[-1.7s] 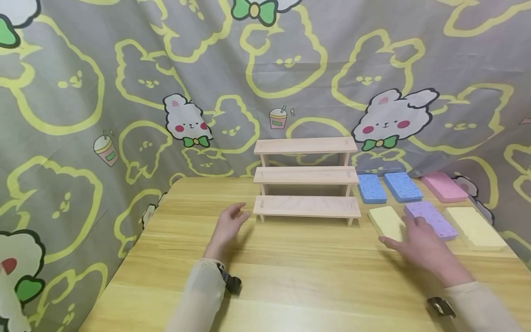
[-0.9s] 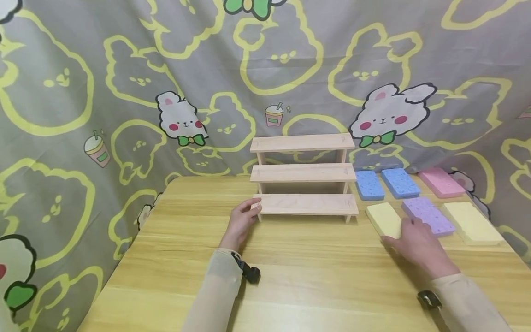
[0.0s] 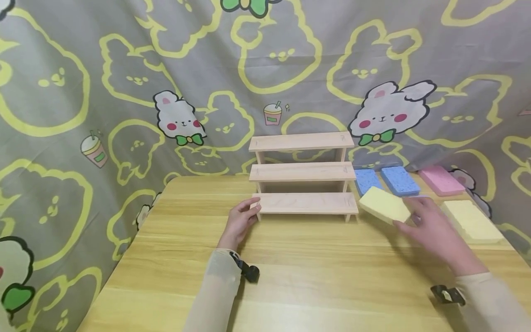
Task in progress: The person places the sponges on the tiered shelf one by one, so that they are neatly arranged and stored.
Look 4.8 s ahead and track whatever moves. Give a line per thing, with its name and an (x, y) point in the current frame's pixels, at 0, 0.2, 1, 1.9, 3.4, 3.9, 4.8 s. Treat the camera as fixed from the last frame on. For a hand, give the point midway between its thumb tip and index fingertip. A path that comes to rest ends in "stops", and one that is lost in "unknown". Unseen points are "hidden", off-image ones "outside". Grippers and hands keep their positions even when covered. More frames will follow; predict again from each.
yellow sponge: (385, 205) (391, 199) (376, 192) (346, 183) (308, 167) (301, 163) (293, 142)
right hand: (402, 211) (410, 204) (398, 196) (365, 182) (323, 165) (317, 161) (308, 139)

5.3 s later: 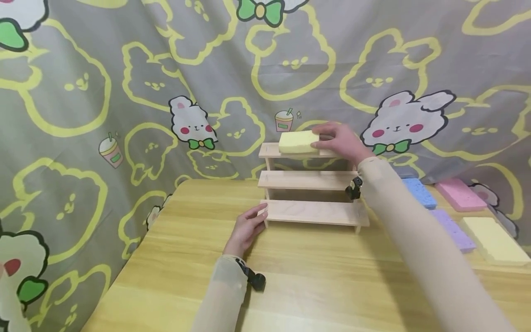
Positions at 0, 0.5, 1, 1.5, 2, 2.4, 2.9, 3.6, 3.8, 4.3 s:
purple sponge: (453, 232) (453, 232) (453, 232) (453, 232) (453, 232) (453, 232) (453, 232) (425, 221) stops
right hand: (314, 136) (313, 138) (324, 137) (344, 154) (377, 175) (404, 192) (449, 225) (455, 243) stops

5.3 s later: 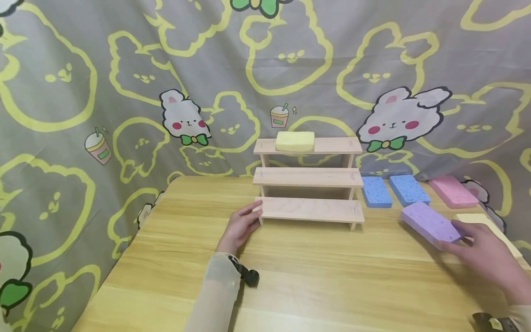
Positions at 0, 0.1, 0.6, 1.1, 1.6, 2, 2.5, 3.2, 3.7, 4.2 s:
purple sponge: (431, 224) (428, 223) (416, 214) (402, 210) (388, 203) (380, 198) (367, 190) (351, 181) (345, 170) (345, 148)
right hand: (451, 233) (448, 232) (437, 224) (425, 218) (412, 213) (402, 205) (388, 196) (369, 182) (363, 170) (363, 147)

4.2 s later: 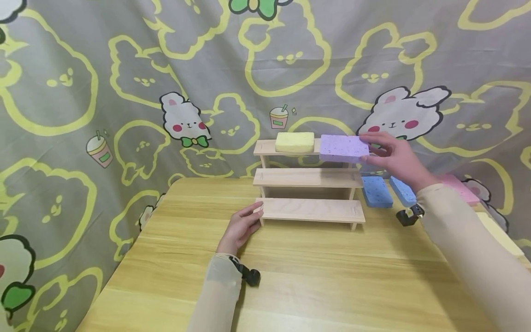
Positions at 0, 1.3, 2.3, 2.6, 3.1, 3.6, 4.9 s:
right hand: (363, 148) (359, 134) (401, 169) (400, 179) (390, 190) (385, 192) (386, 199)

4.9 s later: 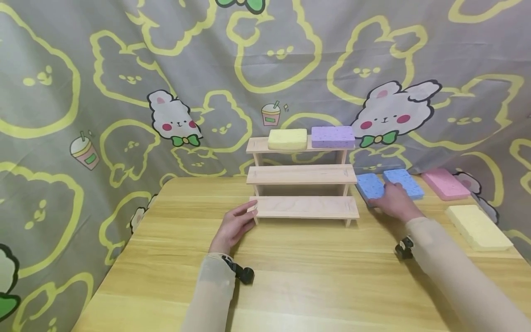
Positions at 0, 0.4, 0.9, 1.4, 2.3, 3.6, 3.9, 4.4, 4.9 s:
blue sponge: (371, 188) (377, 184) (384, 186) (393, 190) (396, 193) (356, 179) (340, 174) (322, 177) (303, 176)
right hand: (379, 194) (388, 192) (397, 191) (410, 193) (421, 194) (378, 178) (362, 174) (341, 174) (321, 173)

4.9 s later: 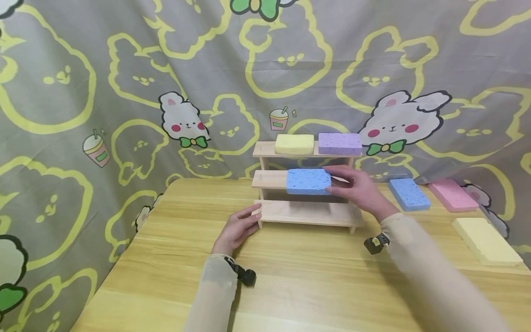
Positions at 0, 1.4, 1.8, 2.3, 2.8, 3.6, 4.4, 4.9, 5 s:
blue sponge: (309, 182) (290, 177) stops
right hand: (327, 180) (315, 174) (333, 184) (365, 191) (399, 194) (426, 198) (424, 198) (420, 201) (419, 201)

